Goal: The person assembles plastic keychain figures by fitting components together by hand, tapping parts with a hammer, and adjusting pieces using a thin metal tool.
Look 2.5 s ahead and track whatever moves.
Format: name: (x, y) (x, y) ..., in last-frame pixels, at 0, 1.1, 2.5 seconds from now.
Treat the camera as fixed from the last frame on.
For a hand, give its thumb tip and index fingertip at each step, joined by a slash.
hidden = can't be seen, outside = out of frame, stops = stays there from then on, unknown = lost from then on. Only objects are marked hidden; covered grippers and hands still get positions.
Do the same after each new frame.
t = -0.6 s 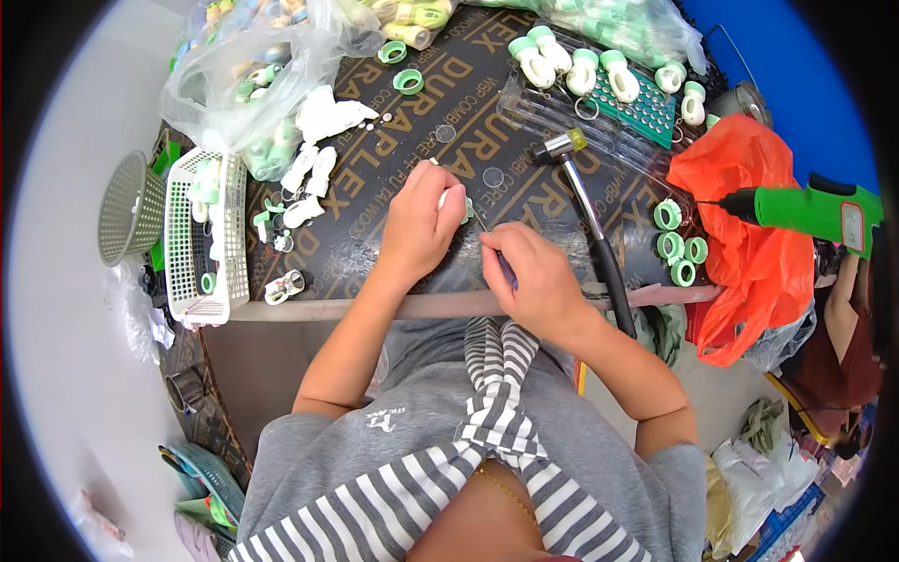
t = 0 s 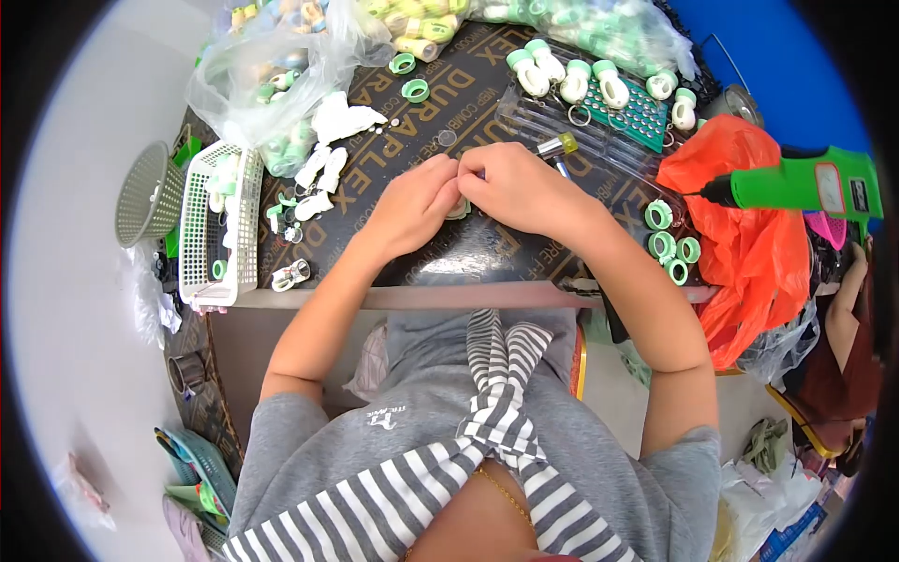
small hammer with yellow tip and black grip: (567, 174) (559, 226) (518, 224)
thin blue-handled screwdriver: hidden (478, 185) (462, 176)
right hand: (467, 177)/(469, 184) (559, 250)/(552, 195) (530, 261)/(520, 207)

